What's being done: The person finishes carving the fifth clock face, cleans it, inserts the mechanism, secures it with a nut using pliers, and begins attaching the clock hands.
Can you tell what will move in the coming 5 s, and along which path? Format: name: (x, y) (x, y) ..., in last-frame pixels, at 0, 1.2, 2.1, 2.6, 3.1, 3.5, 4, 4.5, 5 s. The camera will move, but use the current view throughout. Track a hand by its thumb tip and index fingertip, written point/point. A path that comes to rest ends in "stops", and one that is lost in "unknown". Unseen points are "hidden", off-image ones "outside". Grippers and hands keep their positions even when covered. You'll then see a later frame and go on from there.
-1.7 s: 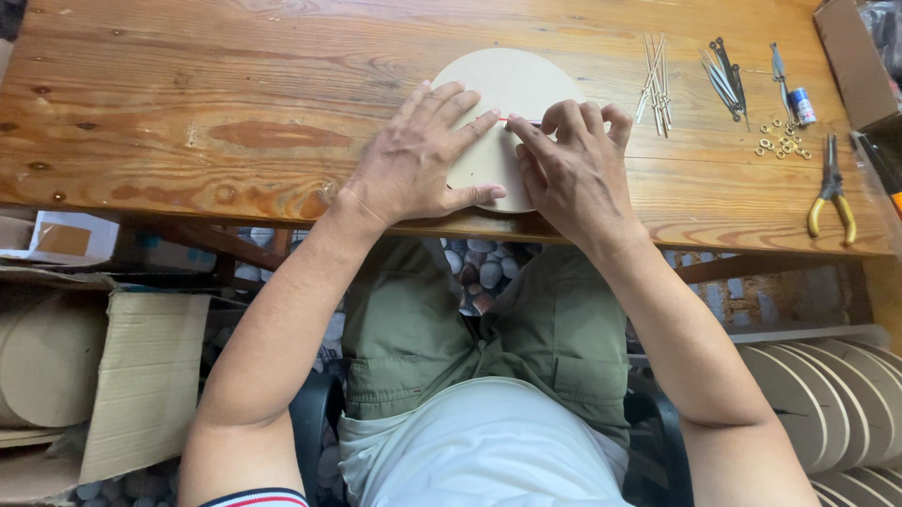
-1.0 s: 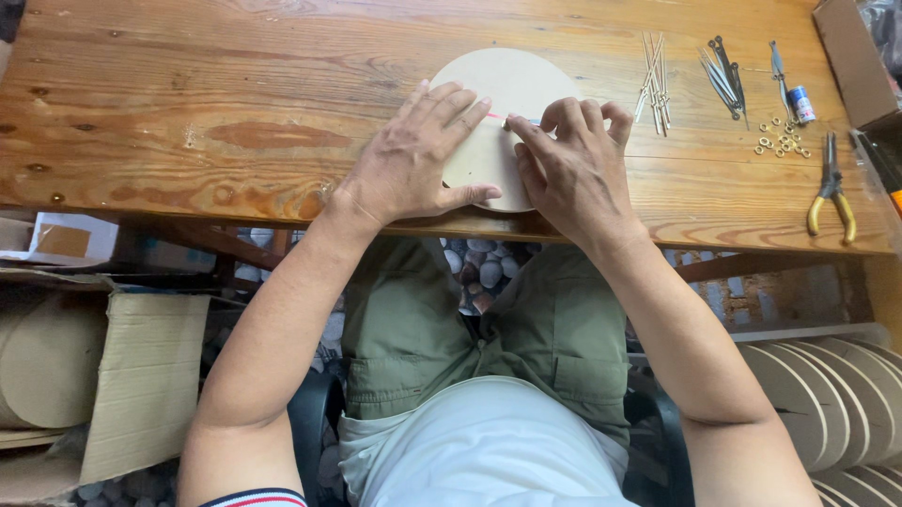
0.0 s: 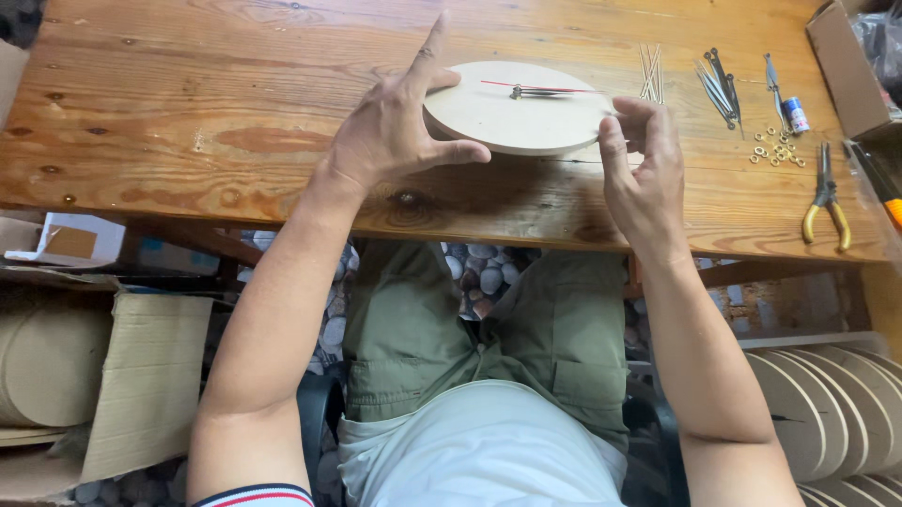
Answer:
round wooden clock with hands and mechanism: (520, 107) (516, 132) stops
left hand: (491, 168)/(439, 23) (515, 149)/(518, 108) (534, 133)/(528, 129) (552, 134)/(544, 131) stops
right hand: (611, 129)/(618, 114) (602, 150)/(613, 138) (592, 143)/(602, 140) (595, 139)/(604, 138) (597, 133)/(606, 133) (599, 131)/(608, 131) (599, 132)/(606, 132) (601, 140)/(607, 136) (612, 142)/(615, 133)

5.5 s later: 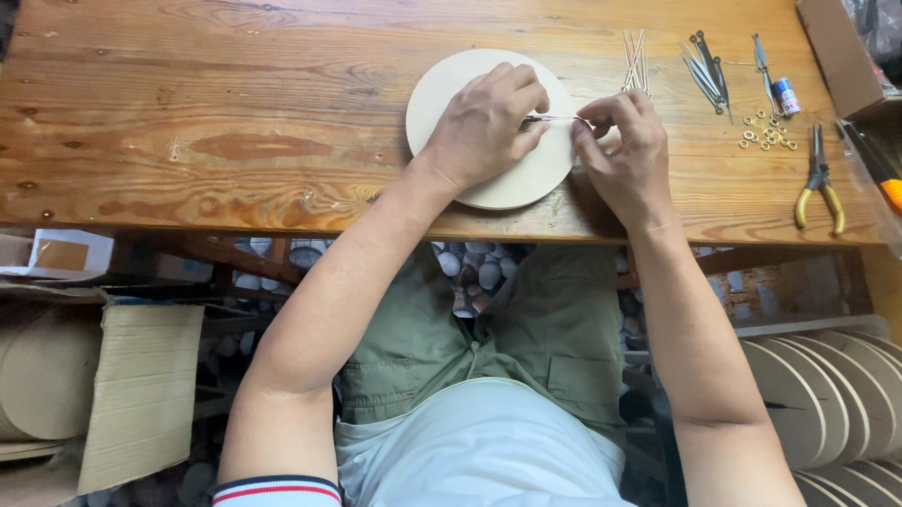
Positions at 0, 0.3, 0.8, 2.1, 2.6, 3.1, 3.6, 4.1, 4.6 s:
left hand: (548, 133)/(537, 121) (562, 132)/(551, 121) (566, 126)/(556, 125) (460, 114)/(449, 87) (431, 178)/(409, 93) (432, 166)/(406, 106) (425, 158)/(404, 105) (429, 165)/(409, 110) (433, 181)/(416, 126)
right hand: (582, 131)/(586, 127) (583, 128)/(586, 127) (584, 126)/(588, 127) (606, 128)/(611, 108) (602, 148)/(611, 107) (600, 146)/(616, 117) (597, 153)/(606, 130) (578, 158)/(589, 143) (582, 166)/(589, 149)

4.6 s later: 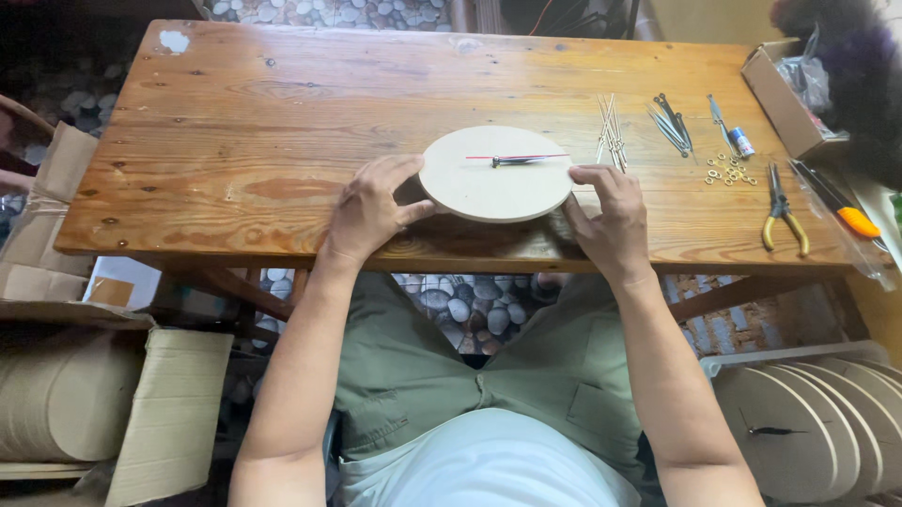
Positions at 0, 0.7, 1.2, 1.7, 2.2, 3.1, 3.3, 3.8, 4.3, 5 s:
left hand: (443, 215)/(429, 171) (442, 196)/(424, 154) stops
right hand: (569, 201)/(573, 185) (570, 182)/(580, 166) (551, 196)/(545, 176) (538, 202)/(530, 176) (536, 200)/(526, 177) (538, 201)/(521, 175) (537, 201)/(520, 175) (537, 201)/(521, 176) (543, 200)/(528, 170) (533, 200)/(531, 173)

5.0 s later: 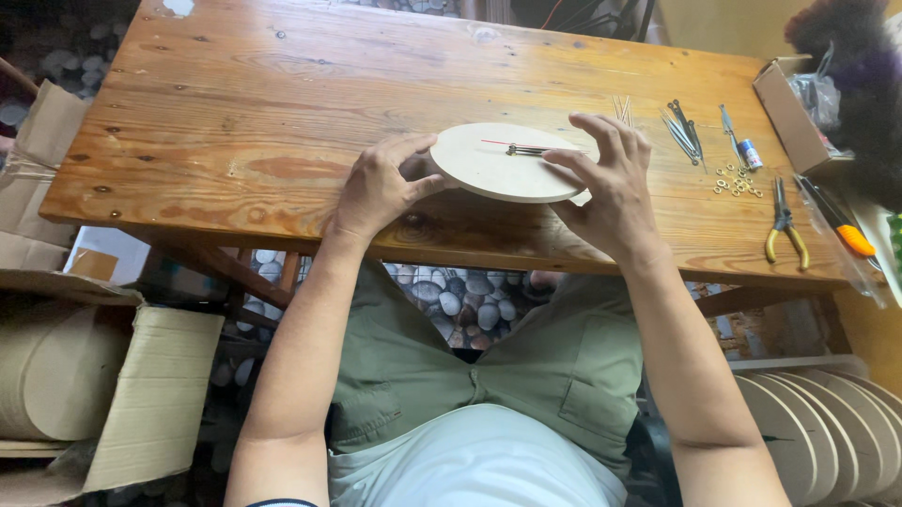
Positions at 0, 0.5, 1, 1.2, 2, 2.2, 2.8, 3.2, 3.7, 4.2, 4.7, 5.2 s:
right hand: (548, 197)/(550, 169) (548, 198)/(538, 172) (545, 197)/(537, 172) (545, 196)/(537, 171) (545, 195)/(537, 167) (550, 193)/(555, 157) (573, 193)/(594, 169) (576, 188)/(588, 166) (580, 189)/(591, 165) (584, 189)/(599, 167) (581, 186)/(589, 170) (578, 185)/(583, 164)

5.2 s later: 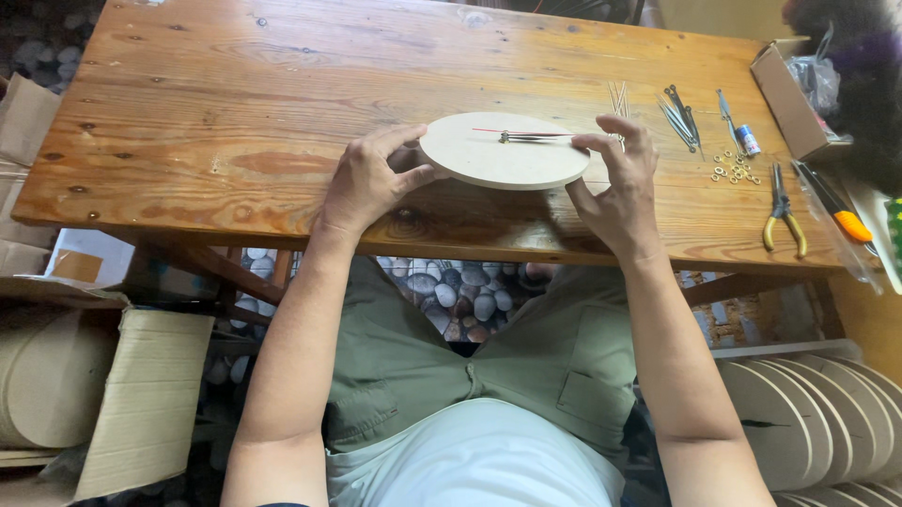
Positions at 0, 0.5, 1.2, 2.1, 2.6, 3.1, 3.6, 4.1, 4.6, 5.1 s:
right hand: (574, 175)/(578, 153) (585, 171)/(586, 157) (585, 170)/(583, 157) (581, 170)/(593, 138) (610, 164)/(600, 141) (593, 147)/(597, 139) (599, 154)/(602, 137) (630, 178)/(628, 164) (603, 187)/(604, 179) (601, 188)/(601, 181)

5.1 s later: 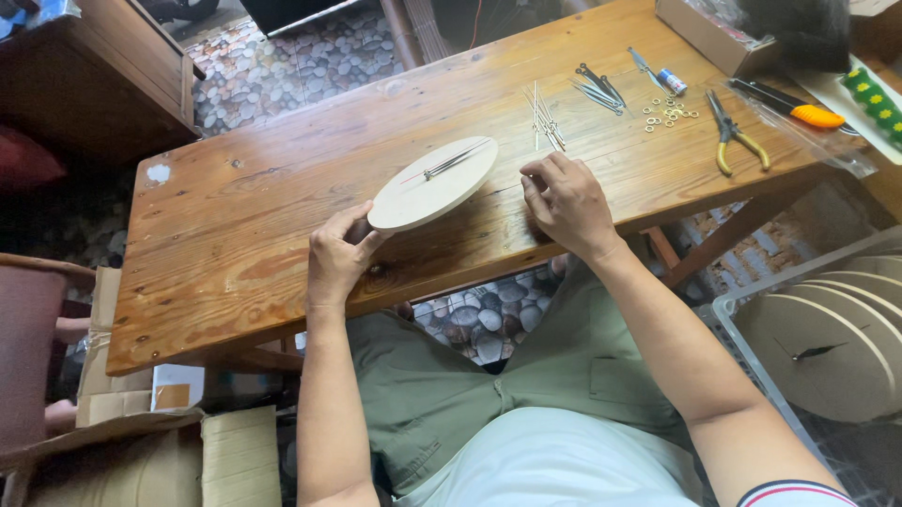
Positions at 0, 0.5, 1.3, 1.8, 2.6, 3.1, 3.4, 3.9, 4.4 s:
round wooden clock with hands and mechanism: (433, 183) (436, 188) (414, 164) (391, 138) (392, 131) (392, 148) (398, 159) (394, 165) (394, 170)
blue AA battery: (672, 82) (672, 82) (668, 75) (671, 29) (489, 137) (449, 154) (429, 159) (421, 161) (415, 171)
left hand: (392, 238)/(374, 212) (394, 241)/(377, 213) (369, 220)/(370, 200) (351, 197)/(349, 192) (344, 185)/(342, 183) (352, 220)/(354, 220) (361, 232)/(362, 233) stops
right hand: (526, 187)/(523, 181) (527, 187)/(531, 185) (664, 81)/(669, 71) (674, 40)/(678, 22) (505, 144)/(484, 127) (462, 157)/(453, 145) (441, 161)/(440, 153) (427, 160)/(444, 151) (420, 167)/(438, 164)

